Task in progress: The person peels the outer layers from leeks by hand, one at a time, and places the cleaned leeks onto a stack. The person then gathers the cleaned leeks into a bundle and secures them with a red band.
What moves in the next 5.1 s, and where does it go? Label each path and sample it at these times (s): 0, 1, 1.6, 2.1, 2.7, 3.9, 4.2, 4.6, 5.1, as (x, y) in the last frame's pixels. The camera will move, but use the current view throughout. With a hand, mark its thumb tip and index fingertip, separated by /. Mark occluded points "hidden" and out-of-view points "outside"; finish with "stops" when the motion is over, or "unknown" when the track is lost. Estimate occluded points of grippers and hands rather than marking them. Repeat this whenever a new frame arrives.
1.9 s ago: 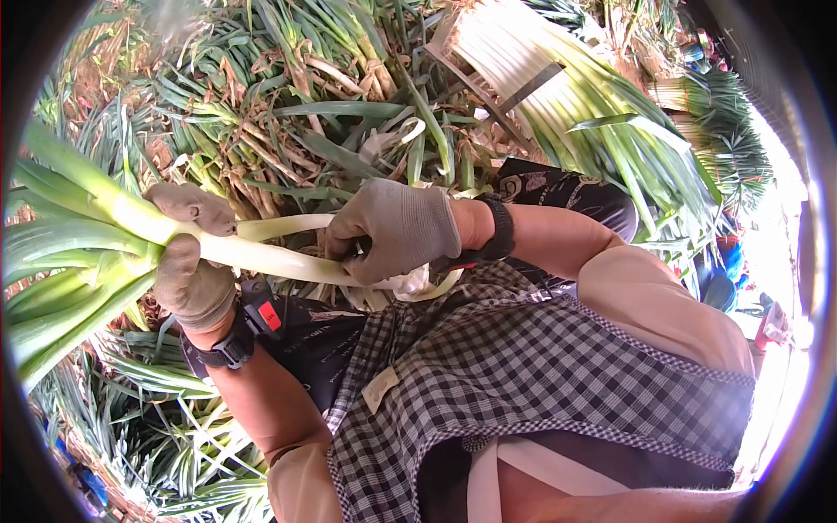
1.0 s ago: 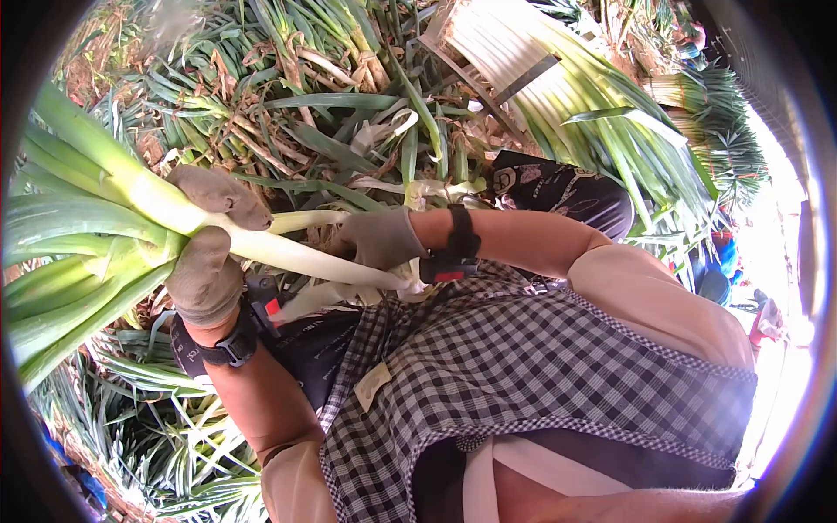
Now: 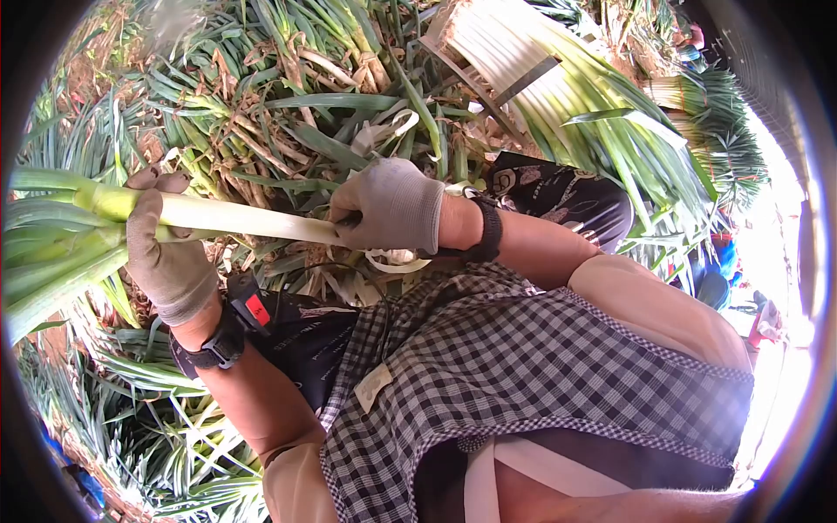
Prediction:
pair of long leeks: (196, 214) (116, 239) (122, 306) (32, 349) hidden outside (201, 519) (199, 497) outside
left hand: (143, 195)/(147, 170) (48, 211)/(57, 189) (76, 332)/(84, 323) unknown
right hand: (350, 231)/(350, 222) (253, 327)/(271, 323) (542, 211)/(487, 184) (245, 285)/(221, 228) unknown

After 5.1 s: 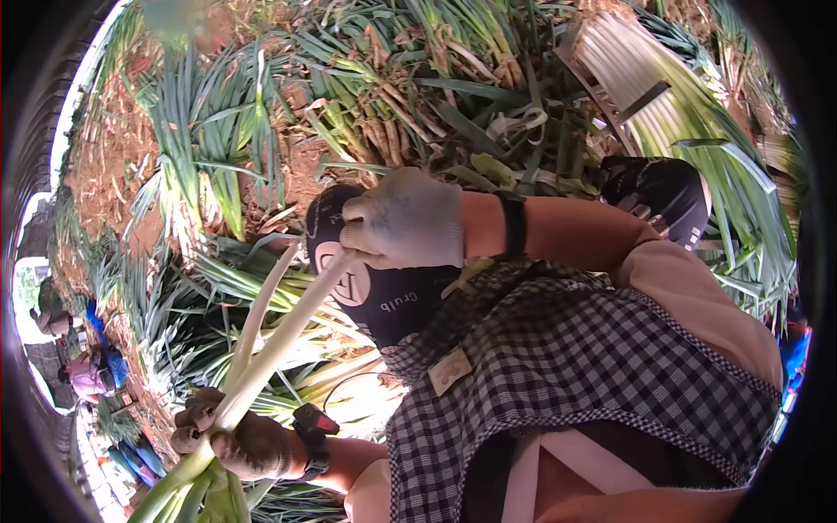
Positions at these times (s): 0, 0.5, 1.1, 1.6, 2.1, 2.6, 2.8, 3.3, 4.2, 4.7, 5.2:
pair of long leeks: (249, 382) (254, 404) (250, 400) (239, 362) (238, 342) (252, 329) (235, 339) (260, 320) (248, 331) (291, 295) (336, 151)
left hand: (218, 439)/(193, 429) (245, 474)/(226, 465) (213, 464)/(205, 460) (196, 430)/(173, 412) (176, 394)/(164, 374) (181, 383)/(166, 365) (168, 384)/(166, 366) (174, 371)/(176, 370) (177, 376)/(187, 368) (246, 240)/(231, 243) (356, 77)/(334, 75)
right hand: (363, 254)/(369, 238) (369, 237)/(369, 228) (452, 137)/(460, 130) (375, 237)/(364, 224) (395, 226)/(400, 210) (439, 174)/(436, 143) (383, 219)/(382, 205) (407, 223)/(415, 216) (487, 137)/(484, 125) (457, 183)/(453, 198) (540, 94)/(538, 92)

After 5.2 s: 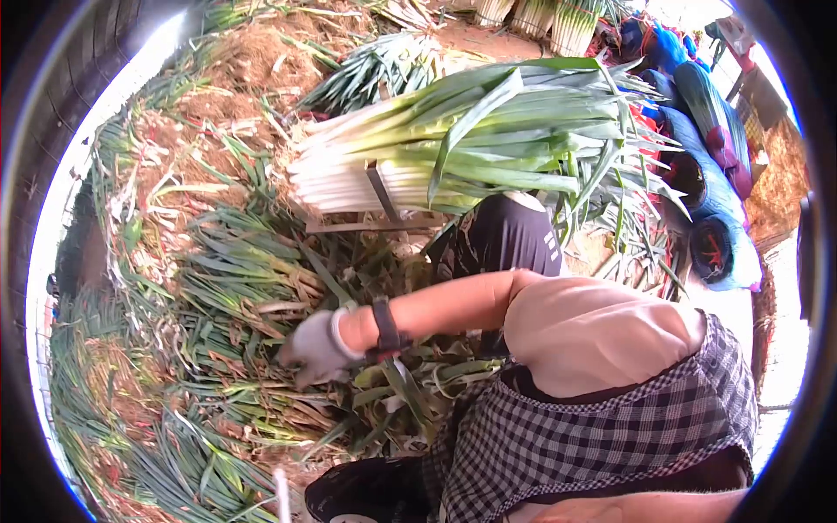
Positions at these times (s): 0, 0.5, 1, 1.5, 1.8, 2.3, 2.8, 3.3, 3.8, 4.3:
pair of long leeks: (282, 503) (217, 341) (65, 352) (37, 340) hidden hidden hidden outside (447, 46) (434, 69)
left hand: (242, 468)/(233, 467) (214, 413)/(194, 385) unknown
right hand: (303, 389)/(305, 372) (181, 418)/(182, 440) (176, 408)/(174, 388) (172, 395)/(166, 359) (191, 463)/(158, 423) unknown

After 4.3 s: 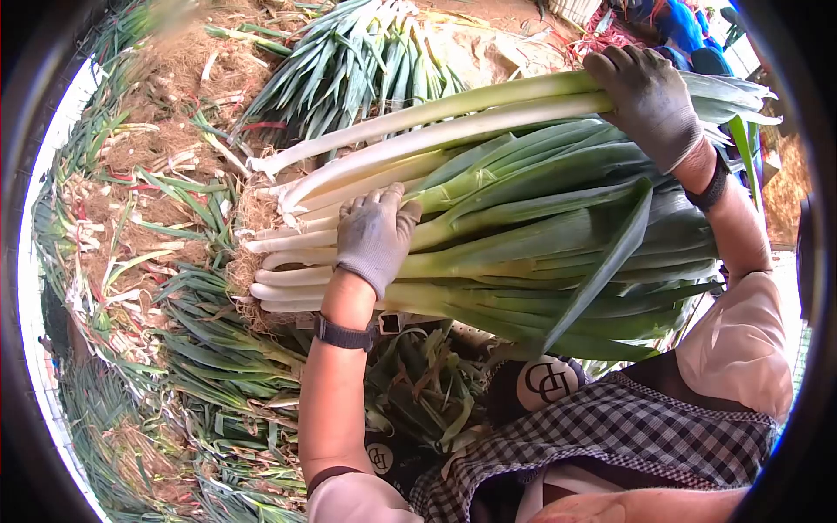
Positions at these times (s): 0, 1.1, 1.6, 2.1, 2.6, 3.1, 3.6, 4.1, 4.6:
pair of long leeks: (477, 112) (477, 122) (440, 152) (428, 155) (421, 155) (420, 172) (395, 181) stops
left hand: (409, 207)/(399, 187) (433, 200)/(417, 182) (439, 210)/(420, 188) (442, 209)/(423, 187) (357, 209)/(337, 177) (348, 214)/(332, 190) (251, 475)/(248, 458) outside outside
right hand: (610, 104)/(594, 62) (540, 131)/(521, 87) (478, 169)/(471, 143) (475, 166)/(461, 147) (478, 165)/(462, 158) (475, 170)/(463, 168) (371, 355)/(349, 318) (347, 476)/(341, 463) (316, 475)/(319, 471)

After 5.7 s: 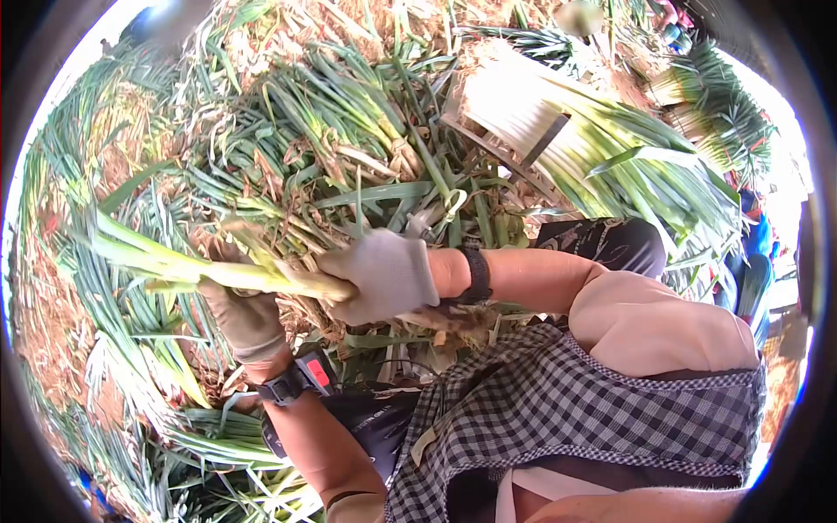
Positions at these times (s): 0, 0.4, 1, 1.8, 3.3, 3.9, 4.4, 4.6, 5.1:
single leek with fanned green leaves: (242, 276) (320, 260) (305, 239) (385, 232) (386, 288) (398, 286) (405, 287) (404, 295) (405, 295)
left hand: (204, 285)/(223, 250) (317, 260)/(321, 250) (290, 244)/(296, 239) (326, 241)/(342, 237) (346, 275)/(344, 263) (363, 277)/(362, 264) (367, 281)/(358, 254) (366, 282)/(362, 259) (367, 288)/(361, 261)
right hand: (345, 305)/(347, 280) (386, 260)/(370, 269) (391, 292)/(375, 286) (474, 265)/(463, 300) (423, 295)/(418, 289) (489, 264)/(490, 257) (449, 284)/(431, 285) (427, 290)/(427, 288) (438, 288)/(439, 285)

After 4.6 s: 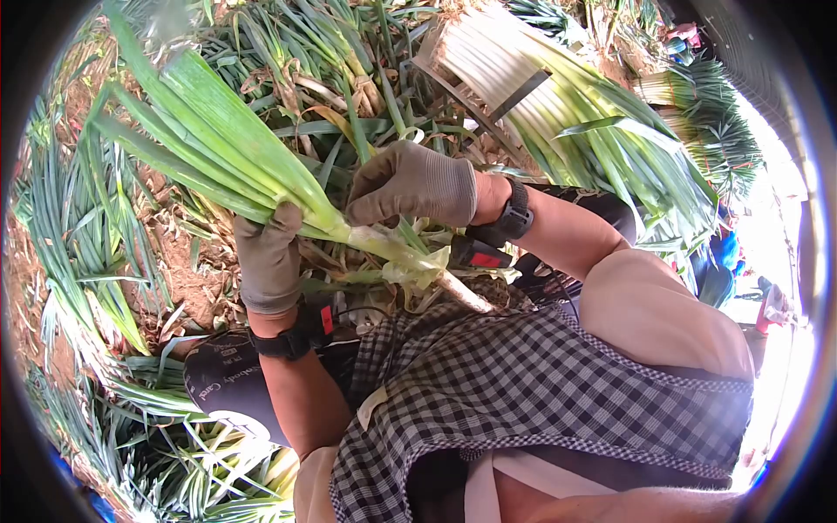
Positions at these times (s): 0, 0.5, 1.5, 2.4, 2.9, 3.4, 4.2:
single leek with fanned green leaves: (336, 228) (339, 227) (344, 221) (348, 215) (352, 211) (348, 203) (170, 242)
left hand: (285, 203)/(286, 179) (284, 209)/(285, 181) (303, 198)/(292, 167) (302, 189)/(298, 173) (303, 187)/(302, 173) (344, 197)/(349, 191) (139, 249)/(146, 224)
right hand: (352, 216)/(355, 217) (366, 216)/(371, 216) (412, 211)/(416, 196) (387, 242)/(395, 222) (390, 236)/(395, 214) (455, 272)/(457, 259) (469, 228)/(454, 191)

